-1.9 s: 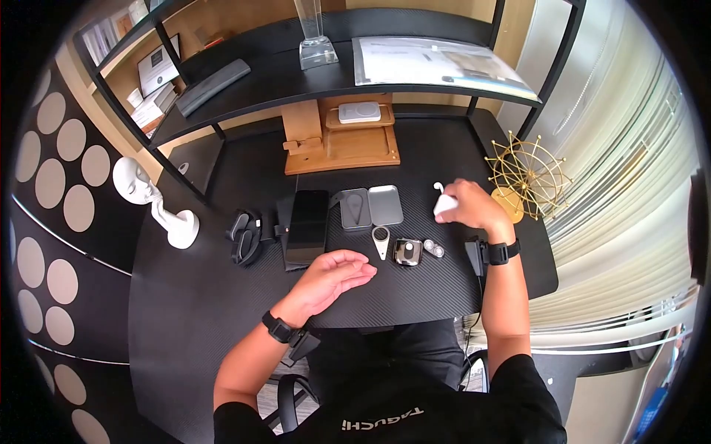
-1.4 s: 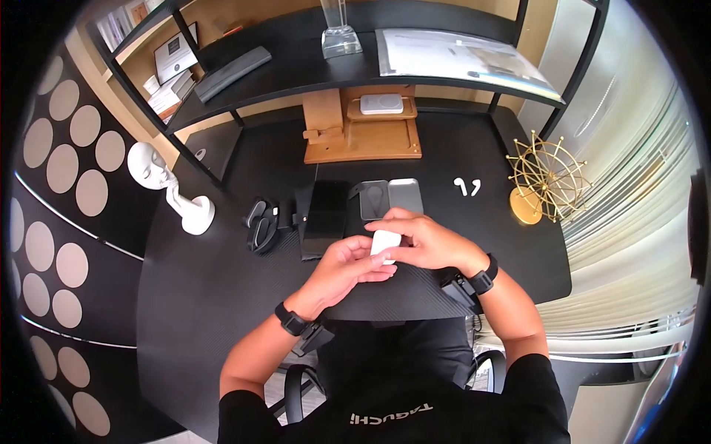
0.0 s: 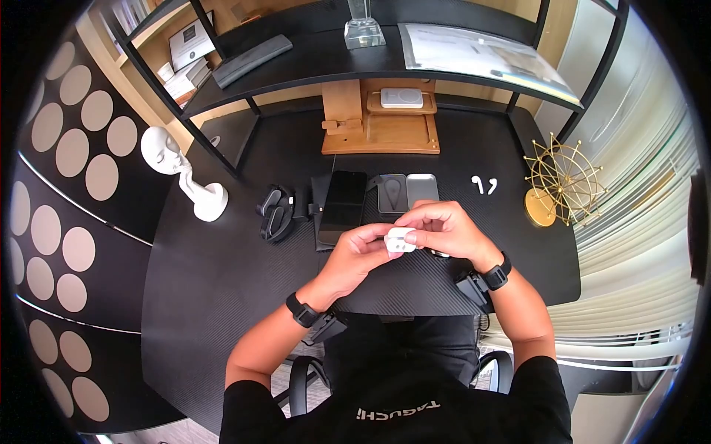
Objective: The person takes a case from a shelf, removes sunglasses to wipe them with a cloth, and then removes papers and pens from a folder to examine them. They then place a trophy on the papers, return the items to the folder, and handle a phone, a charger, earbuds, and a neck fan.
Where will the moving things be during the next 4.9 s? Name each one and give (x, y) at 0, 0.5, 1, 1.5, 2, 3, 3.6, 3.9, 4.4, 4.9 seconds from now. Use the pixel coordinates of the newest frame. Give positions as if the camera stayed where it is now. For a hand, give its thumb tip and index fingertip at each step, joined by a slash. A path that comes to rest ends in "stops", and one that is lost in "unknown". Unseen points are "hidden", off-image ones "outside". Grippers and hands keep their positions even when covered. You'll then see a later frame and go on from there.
white earbud charging case: (400, 241) (399, 243) (400, 242) (399, 243) (399, 242) (399, 241) (400, 242) (395, 233) (396, 224) (389, 227)
right hand: (407, 238)/(397, 225) (407, 242)/(397, 229) (407, 242)/(397, 228) (407, 242)/(398, 229) (408, 241)/(398, 228) (409, 241)/(399, 228) (408, 240)/(398, 229) (409, 238)/(399, 222) (408, 231)/(399, 213) (404, 242)/(393, 211)

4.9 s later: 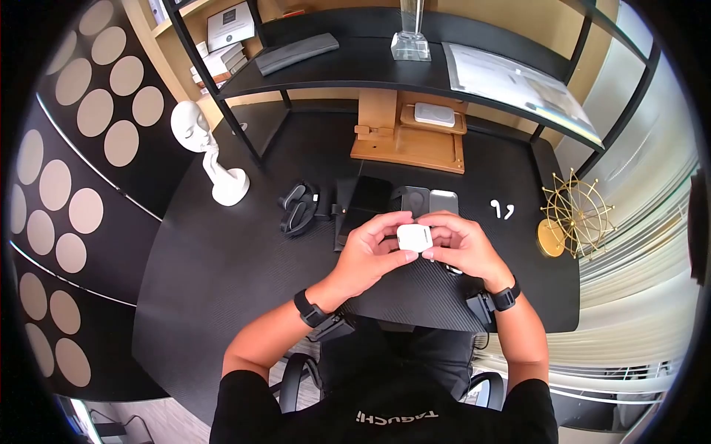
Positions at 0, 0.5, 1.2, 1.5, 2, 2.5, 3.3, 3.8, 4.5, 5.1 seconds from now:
white earbud charging case: (414, 238) (412, 254) (418, 247) (416, 253) (418, 262) (424, 266) (418, 265) (419, 266) (414, 252) (413, 251)
white wireless earbud: (495, 206) (495, 206) (495, 206) (495, 206) (495, 206) (495, 206) (493, 202) (493, 201) (454, 217) (453, 225)
left hand: (412, 255)/(412, 218) (421, 269)/(424, 238) (418, 263)/(420, 237) (418, 271)/(423, 245) (415, 272)/(425, 238) (415, 277)/(431, 249) (416, 274)/(423, 251) (414, 273)/(422, 252) (417, 268)/(417, 236) (417, 266)/(416, 234)
right hand: (426, 253)/(420, 223) (420, 266)/(411, 235) (424, 249)/(423, 235) (420, 256)/(421, 242) (418, 253)/(431, 253) (431, 233)/(431, 246) (497, 207)/(496, 197) (491, 206)/(492, 197) (459, 215)/(453, 204) (450, 232)/(444, 219)

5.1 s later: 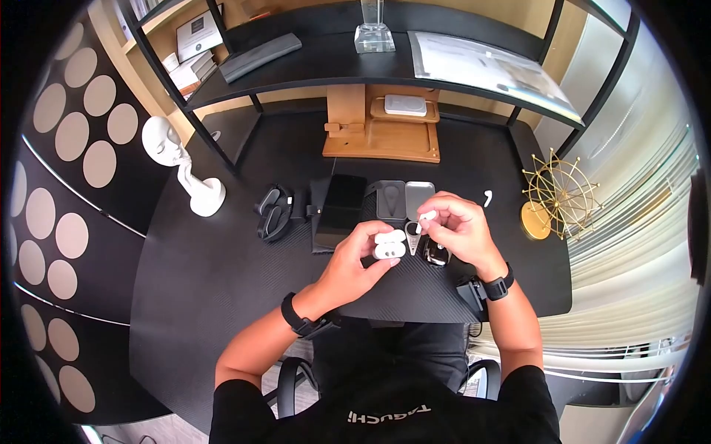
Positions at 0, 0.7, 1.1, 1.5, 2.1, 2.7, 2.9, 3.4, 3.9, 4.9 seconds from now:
white wireless earbud: (428, 216) (426, 224) (427, 220) (416, 232) (408, 242) (411, 245) (430, 224) (439, 217) (416, 250) (402, 247)
right hand: (425, 225)/(418, 211) (427, 225)/(413, 209) (426, 226)/(416, 214) (420, 239)/(409, 218) (412, 252)/(404, 233) (417, 252)/(409, 234) (436, 230)/(428, 209) (449, 220)/(439, 201) (422, 257)/(414, 242) (408, 254)/(401, 241)

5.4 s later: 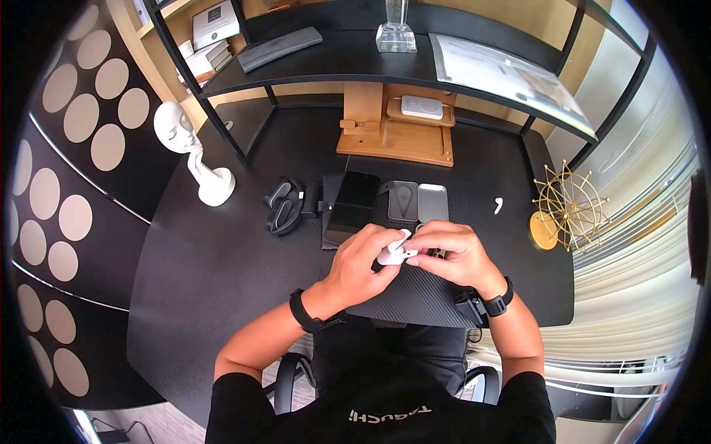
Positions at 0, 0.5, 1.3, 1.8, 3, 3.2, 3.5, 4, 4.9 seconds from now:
white wireless earbud: (499, 204) (499, 204) (499, 204) (499, 204) (499, 204) (498, 204) (499, 190) (508, 185) (437, 227)
left hand: (397, 257)/(402, 232) (396, 258)/(401, 232) (399, 260)/(404, 235) (402, 261)/(403, 233) (403, 271)/(405, 240) (404, 271)/(405, 240) (403, 272)/(405, 240) (403, 270)/(405, 240) (397, 258)/(399, 234)
right hand: (413, 261)/(406, 247) (412, 264)/(402, 246) (411, 264)/(404, 254) (414, 259)/(407, 247) (499, 200)/(499, 194) (488, 205)/(489, 197) (483, 192)/(478, 183) (480, 184)/(468, 179) (434, 253)/(430, 242)

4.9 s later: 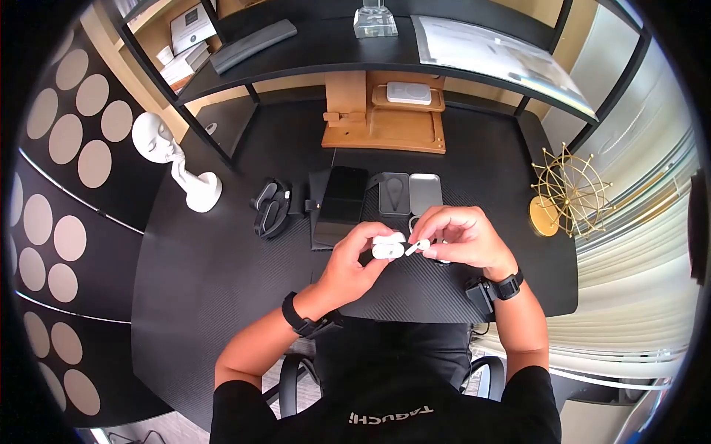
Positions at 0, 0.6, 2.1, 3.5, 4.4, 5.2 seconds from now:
white wireless earbud: (419, 246) (421, 241) (421, 240) (435, 234) (430, 245) (428, 246)
right hand: (428, 252)/(422, 240) (427, 234)/(416, 220) (423, 234)/(420, 221) (434, 209)/(425, 214) (430, 223)/(422, 221) (428, 226)/(422, 224)

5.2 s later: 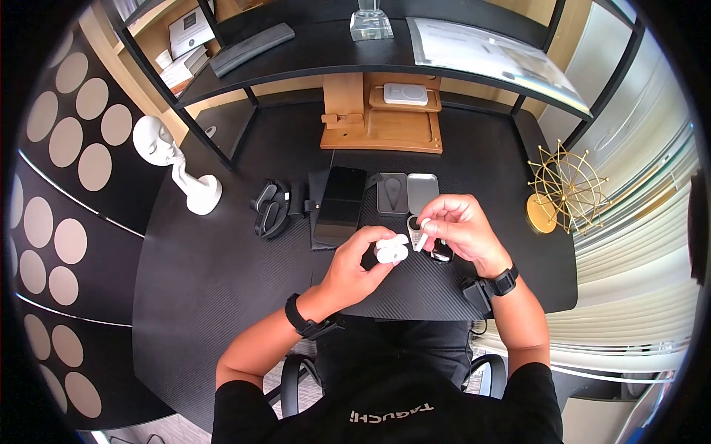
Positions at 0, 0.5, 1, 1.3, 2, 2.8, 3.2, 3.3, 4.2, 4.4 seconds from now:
white wireless earbud: (423, 234) (424, 233) (420, 234) (408, 239) (400, 246) hidden hidden hidden hidden hidden
left hand: (395, 261)/(392, 234) (397, 261)/(392, 231) (398, 262)/(392, 232) (399, 262)/(393, 232) (399, 261)/(392, 230) (400, 264)/(394, 228) (399, 261)/(393, 223) (398, 258)/(392, 222) (379, 229)/(393, 223) (381, 232)/(393, 224)
right hand: (425, 223)/(420, 221) (427, 219)/(418, 220) (421, 228)/(416, 222) (409, 249)/(407, 238) (408, 242)/(401, 238) (406, 232)/(399, 228) (407, 231)/(399, 229) (407, 232)/(399, 228) (397, 255)/(393, 220) (398, 257)/(393, 219)

